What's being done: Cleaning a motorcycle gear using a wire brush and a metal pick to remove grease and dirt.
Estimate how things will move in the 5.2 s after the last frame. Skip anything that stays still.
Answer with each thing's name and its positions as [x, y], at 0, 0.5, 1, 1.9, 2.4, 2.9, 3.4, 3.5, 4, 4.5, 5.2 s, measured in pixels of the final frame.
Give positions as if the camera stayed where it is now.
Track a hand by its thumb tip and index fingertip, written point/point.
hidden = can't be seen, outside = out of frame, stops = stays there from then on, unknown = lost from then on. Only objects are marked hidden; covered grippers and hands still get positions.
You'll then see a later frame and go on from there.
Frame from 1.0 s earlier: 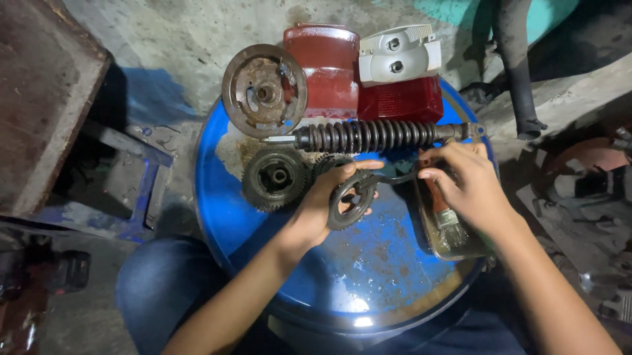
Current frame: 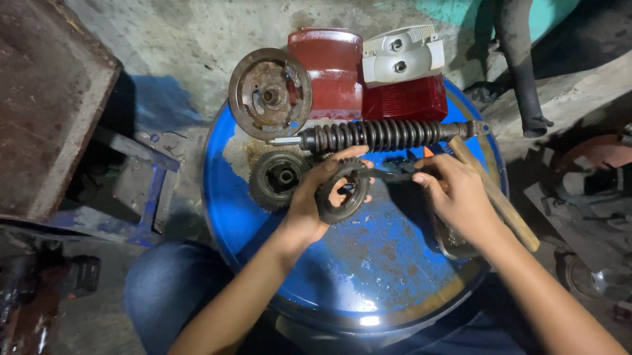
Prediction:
dark metal ring gear: [343, 191] [346, 190] [349, 194] [345, 189] [335, 182] [323, 172] [341, 186] stops
small black wire brush: [395, 177] [396, 176] [395, 182] [391, 182] [388, 183] [377, 197] [371, 211] [374, 209] [387, 194] [391, 191] [388, 195]
left hand: [336, 162]/[365, 147] [340, 163]/[366, 149] [342, 171]/[368, 155] [338, 165]/[363, 150] [327, 158]/[352, 139] [306, 151]/[334, 128] [331, 163]/[362, 147] [327, 161]/[361, 145] [334, 145]/[353, 141] [337, 161]/[363, 146] [330, 163]/[360, 152]
right hand: [415, 177]/[418, 167] [412, 178]/[415, 167] [413, 182]/[415, 174] [405, 183]/[406, 185] [405, 189]/[413, 205] [399, 206]/[404, 227] [384, 207]/[387, 209] [390, 203]/[394, 200] [411, 187]/[412, 177] [415, 182]/[419, 168] [411, 184]/[414, 174]

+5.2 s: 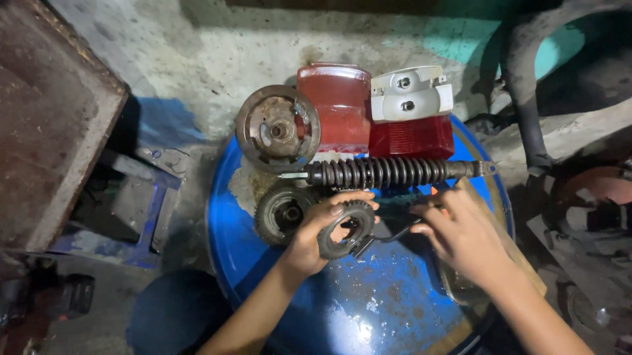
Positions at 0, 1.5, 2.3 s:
dark metal ring gear: [346, 230] [354, 235] [355, 239]
left hand: [340, 210]/[369, 195] [336, 207]/[377, 201] [344, 207]/[381, 208]
right hand: [419, 227]/[422, 215] [407, 224]/[408, 214] [407, 232]/[405, 221]

